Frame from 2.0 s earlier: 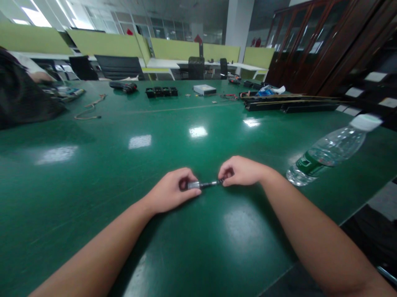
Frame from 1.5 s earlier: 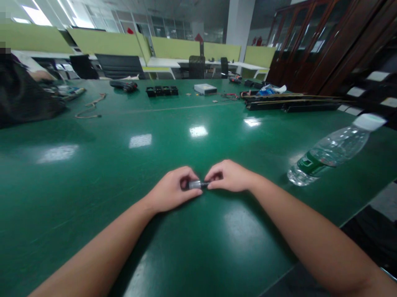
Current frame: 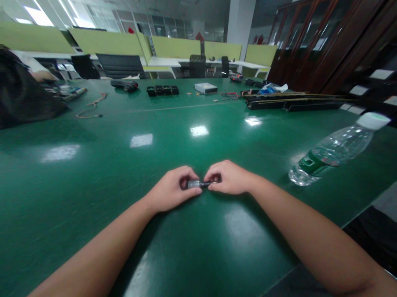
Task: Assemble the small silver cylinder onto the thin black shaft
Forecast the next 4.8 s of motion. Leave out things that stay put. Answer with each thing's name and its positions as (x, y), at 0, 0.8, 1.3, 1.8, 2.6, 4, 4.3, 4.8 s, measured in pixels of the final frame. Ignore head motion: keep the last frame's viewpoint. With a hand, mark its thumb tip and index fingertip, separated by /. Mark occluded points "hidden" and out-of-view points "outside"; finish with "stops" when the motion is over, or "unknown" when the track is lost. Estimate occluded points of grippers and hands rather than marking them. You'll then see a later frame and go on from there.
thin black shaft-like cap: (210, 182) (219, 181) (226, 177) (224, 177) (210, 183) (212, 183) (211, 183) (215, 184)
right hand: (211, 188)/(205, 185) (217, 187)/(213, 184) (225, 183)/(220, 181) (221, 186)/(216, 182) (208, 190)/(203, 185) (213, 188)/(207, 186) (210, 190)/(207, 186) (215, 189)/(211, 186)

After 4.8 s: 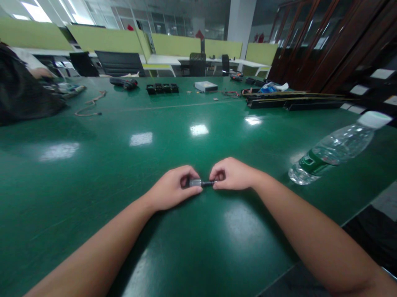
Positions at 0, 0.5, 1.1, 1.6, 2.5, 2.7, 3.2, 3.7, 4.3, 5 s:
thin black shaft-like cap: (215, 182) (226, 175) (215, 180) (211, 180) (210, 182) (211, 181) (215, 181) (221, 178) (216, 179) (210, 182)
right hand: (215, 187)/(211, 184) (225, 183)/(221, 179) (214, 188)/(209, 183) (211, 187)/(206, 183) (207, 189)/(203, 185) (209, 188)/(205, 186) (214, 188)/(211, 185) (219, 187)/(215, 183) (213, 187)/(209, 182) (207, 188)/(202, 184)

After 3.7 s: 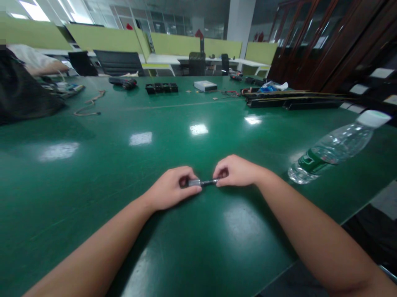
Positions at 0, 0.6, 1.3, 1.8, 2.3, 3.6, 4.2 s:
thin black shaft-like cap: (220, 177) (216, 178) (210, 181) (210, 181) (212, 180) (224, 175) (207, 181)
right hand: (219, 186)/(215, 182) (213, 186)/(208, 181) (207, 187)/(202, 183) (207, 188)/(204, 184) (211, 187)/(208, 183) (222, 182)/(218, 179) (204, 188)/(200, 182)

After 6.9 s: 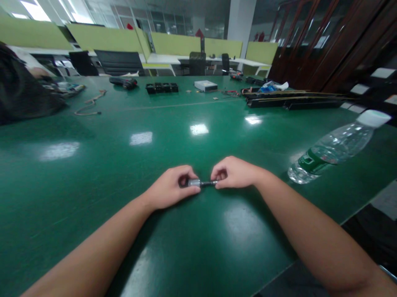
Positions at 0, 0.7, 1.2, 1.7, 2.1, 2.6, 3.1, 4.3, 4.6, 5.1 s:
thin black shaft-like cap: (219, 180) (222, 177) (207, 181) (208, 181) (209, 181) (213, 180) (218, 179) (222, 176) (208, 180) (209, 180)
right hand: (217, 188)/(213, 184) (217, 187)/(213, 183) (204, 186)/(200, 183) (206, 187)/(202, 184) (207, 186)/(203, 184) (212, 186)/(208, 183) (216, 186)/(212, 183) (219, 185)/(214, 181) (204, 186)/(200, 183) (208, 188)/(201, 182)

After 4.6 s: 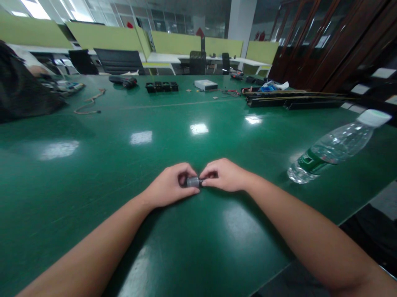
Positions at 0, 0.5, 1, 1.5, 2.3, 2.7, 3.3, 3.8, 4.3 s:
thin black shaft-like cap: (207, 179) (208, 179) (208, 180) (208, 180) (214, 179) (220, 176) (223, 174) (206, 180) (207, 180)
right hand: (203, 185)/(199, 182) (206, 187)/(200, 182) (206, 186)/(200, 183) (207, 186)/(201, 183) (214, 185)/(209, 182) (217, 185)/(212, 181) (222, 183)/(216, 178) (202, 187)/(198, 183) (206, 186)/(200, 182)

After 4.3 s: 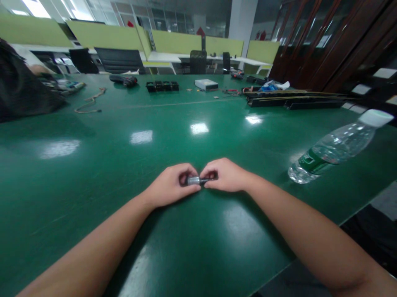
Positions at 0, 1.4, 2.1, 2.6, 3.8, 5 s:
thin black shaft-like cap: (208, 179) (208, 179) (210, 179) (211, 179) (215, 179) (216, 179)
right hand: (206, 186)/(201, 182) (206, 185)/(201, 182) (209, 185)/(204, 182) (211, 185)/(205, 182) (216, 186)/(211, 183) (217, 186)/(212, 183)

